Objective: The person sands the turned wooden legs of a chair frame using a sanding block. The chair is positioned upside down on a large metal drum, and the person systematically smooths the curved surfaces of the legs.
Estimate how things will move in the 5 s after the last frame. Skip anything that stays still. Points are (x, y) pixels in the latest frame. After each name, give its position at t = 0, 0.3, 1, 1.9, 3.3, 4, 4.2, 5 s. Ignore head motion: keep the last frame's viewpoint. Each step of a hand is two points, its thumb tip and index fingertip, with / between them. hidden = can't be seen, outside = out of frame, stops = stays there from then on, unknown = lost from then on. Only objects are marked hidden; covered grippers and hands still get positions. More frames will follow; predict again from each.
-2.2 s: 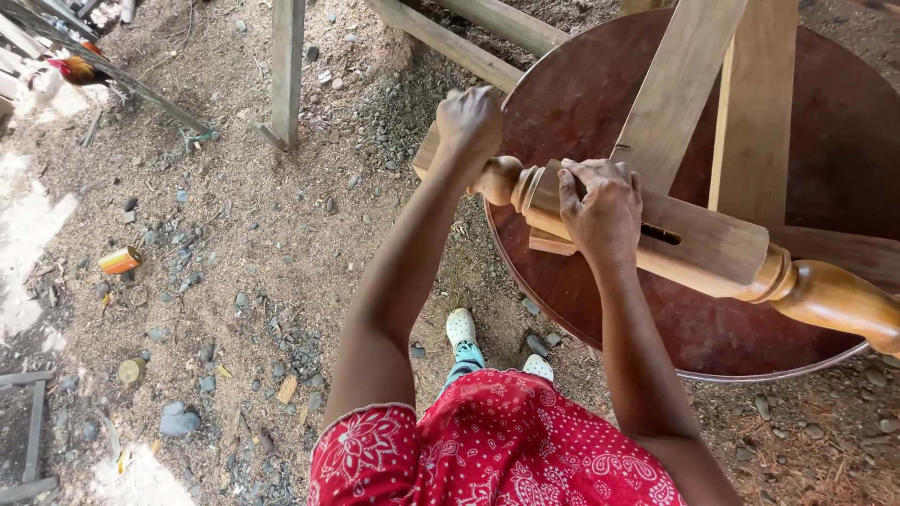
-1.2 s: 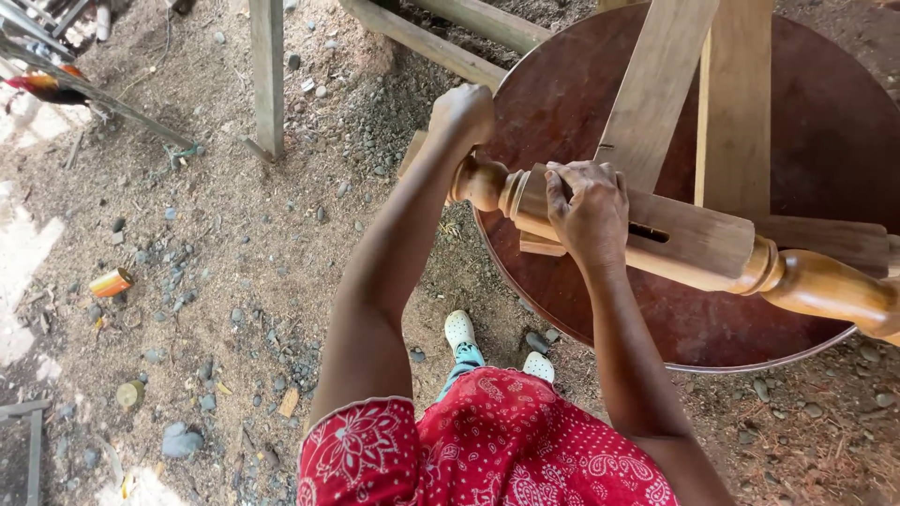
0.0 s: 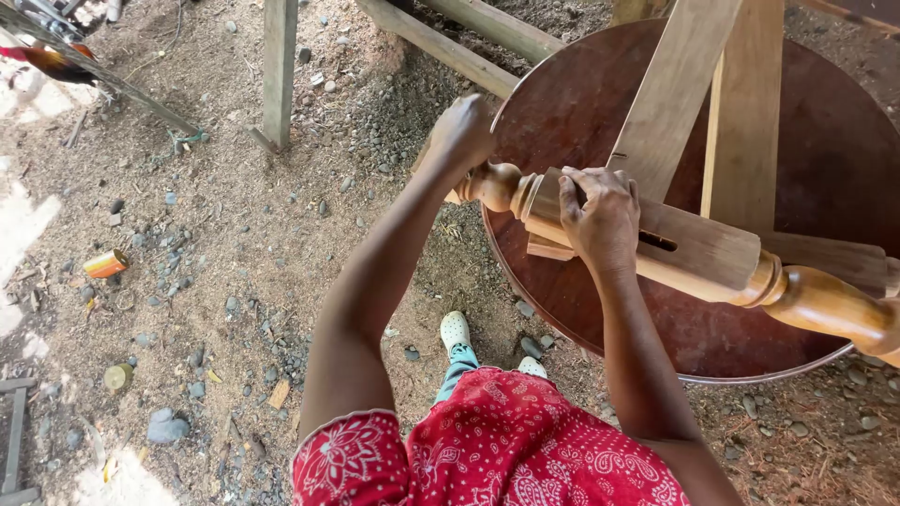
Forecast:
folded gray sandpaper: hidden hidden hidden hidden (473, 182) (463, 200) (493, 156) (428, 116)
left hand: (478, 131)/(477, 125) (481, 149)/(479, 153) (473, 149)/(469, 148) (474, 150)/(469, 156) (473, 197)/(471, 199) (467, 189)/(465, 192) (484, 139)/(482, 143) (430, 86)/(435, 95)
right hand: (563, 179)/(569, 170) (565, 181)/(570, 171) (560, 183)/(564, 175) (570, 184)/(575, 176) (577, 181)/(580, 169) (568, 184)/(573, 171) (574, 182)/(579, 169) (491, 195)/(515, 153)

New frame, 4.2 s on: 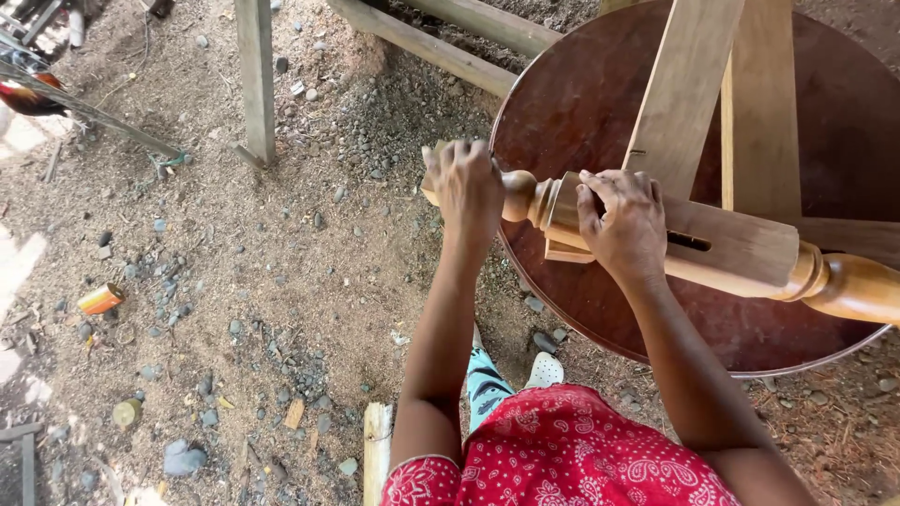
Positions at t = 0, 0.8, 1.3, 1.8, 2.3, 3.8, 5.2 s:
folded gray sandpaper: (496, 169) (429, 133) (424, 288) (455, 291) (439, 302) (289, 268) (448, 124)
left hand: (487, 152)/(484, 156) (430, 103)/(436, 112) (411, 266)/(424, 259) (450, 271)/(456, 268) (437, 284)/(444, 279) (286, 257)/(294, 250) (448, 130)/(463, 120)
right hand: (581, 191)/(585, 176) (497, 208)/(519, 164) (486, 236)/(508, 196) (482, 228)/(505, 174) (469, 216)/(497, 196) (458, 252)/(491, 204) (448, 243)/(461, 186)

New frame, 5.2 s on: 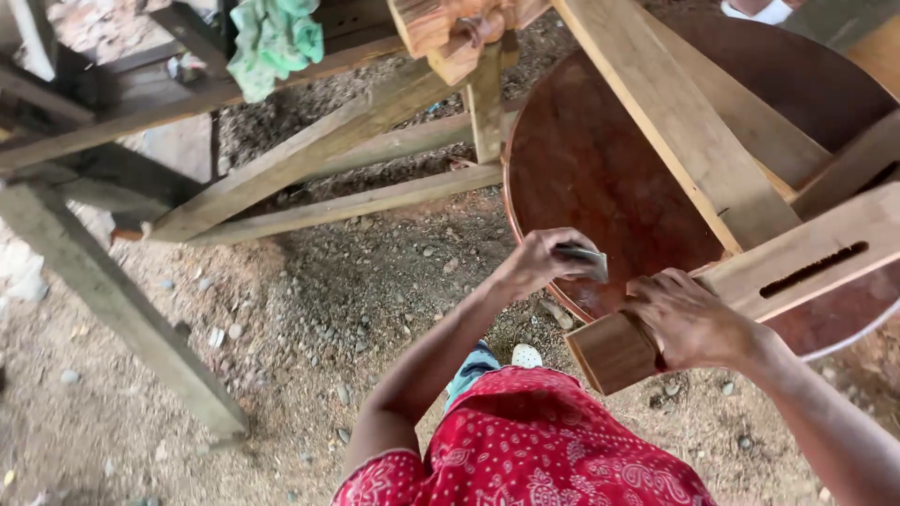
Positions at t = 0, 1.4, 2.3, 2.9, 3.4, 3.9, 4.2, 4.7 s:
folded gray sandpaper: (581, 261) (571, 273) (570, 281) (571, 296) (567, 286) (569, 293) stops
left hand: (586, 267)/(593, 251) (569, 275)/(584, 271) (564, 284)/(584, 284) (559, 290)/(579, 289) (565, 288)/(580, 289) (560, 287)/(576, 290) (563, 289)/(579, 292) (560, 284)/(565, 284)
right hand: (662, 360)/(622, 304) (636, 324)/(600, 305) (635, 318)/(612, 325) (618, 303)/(597, 315) (615, 298)/(598, 304) stops

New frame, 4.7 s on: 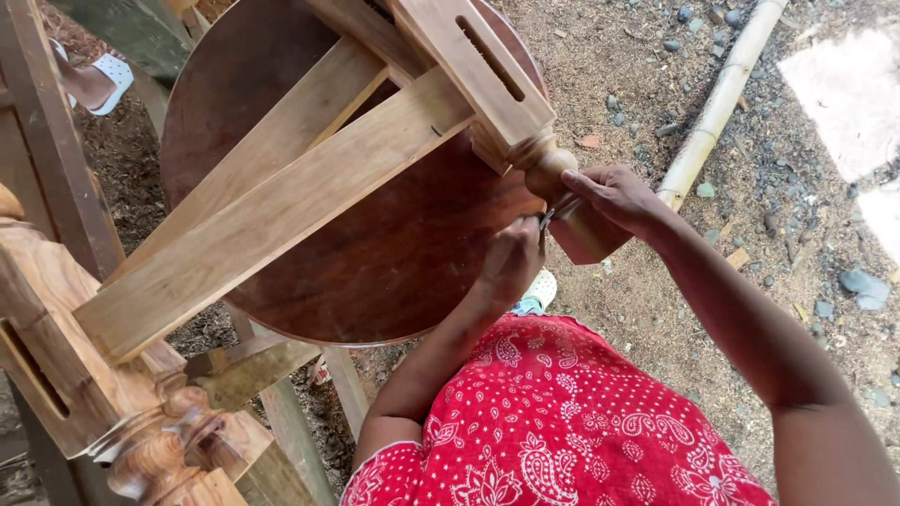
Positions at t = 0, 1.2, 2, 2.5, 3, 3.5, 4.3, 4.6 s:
left hand: (537, 233)/(536, 228) (546, 229)/(541, 231) (559, 227)/(562, 217) (544, 228)/(546, 212) (552, 225)/(551, 208) (552, 222)/(549, 212) (556, 225)/(554, 209) (566, 221)/(564, 219)
right hand: (567, 177)/(559, 195) (571, 175)/(564, 196) (578, 175)/(568, 195) (573, 177)/(566, 197) (576, 178)/(564, 194) (577, 176)/(566, 194) (579, 177)/(568, 195) (575, 213)/(574, 195)

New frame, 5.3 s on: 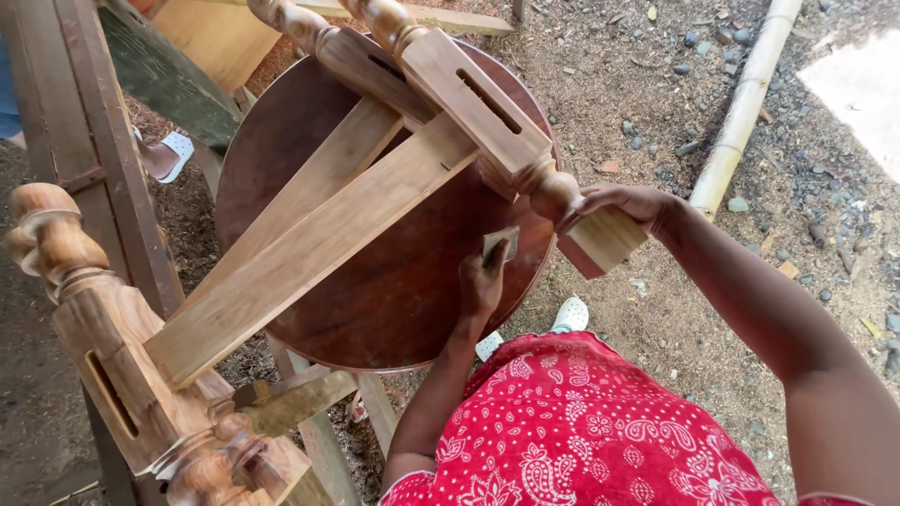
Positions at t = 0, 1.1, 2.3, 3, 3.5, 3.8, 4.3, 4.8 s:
folded gray sandpaper: (499, 246) (496, 265) (500, 263) (476, 272) (482, 267) (494, 267) (510, 268) (490, 293)
left hand: (507, 245)/(503, 247) (502, 265)/(504, 262) (501, 262)/(511, 264) (475, 267)/(484, 265) (482, 264)/(495, 267) (497, 266)/(505, 265) (509, 266)/(518, 266) (494, 293)/(499, 297)
right hand: (580, 207)/(559, 221) (587, 216)/(559, 214) (586, 222)/(567, 212) (497, 136)/(514, 104) (448, 53)/outside (436, 12)/outside (497, 126)/(473, 84) (581, 189)/(567, 154)

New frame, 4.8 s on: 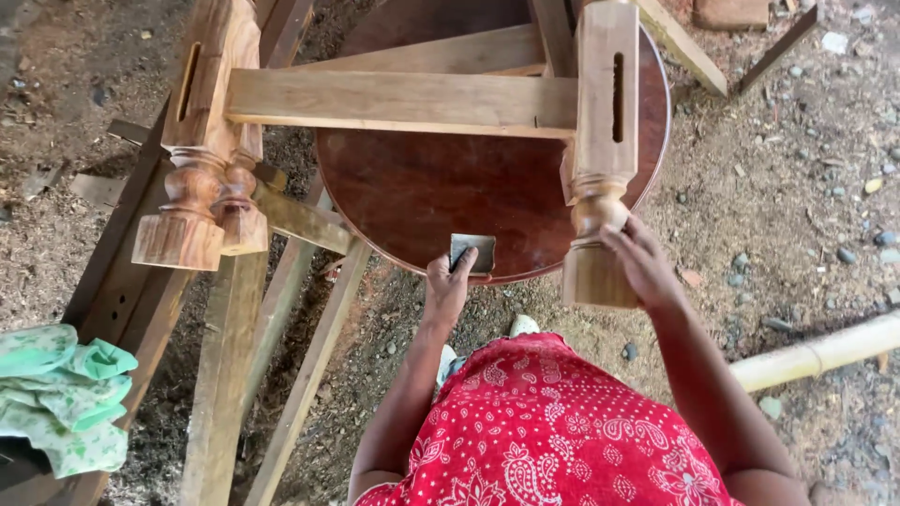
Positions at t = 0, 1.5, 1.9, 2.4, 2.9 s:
folded gray sandpaper: (472, 254) (387, 308) (517, 236) (546, 216) (544, 217)
left hand: (474, 255)/(477, 265) (382, 309)/(393, 304) (514, 240)/(519, 232) (549, 221)/(552, 217) (552, 226)/(558, 204)
right hand: (607, 229)/(627, 197) (581, 190)/(589, 198) (599, 201)/(582, 200) (590, 195)/(560, 196) (605, 202)/(561, 203)

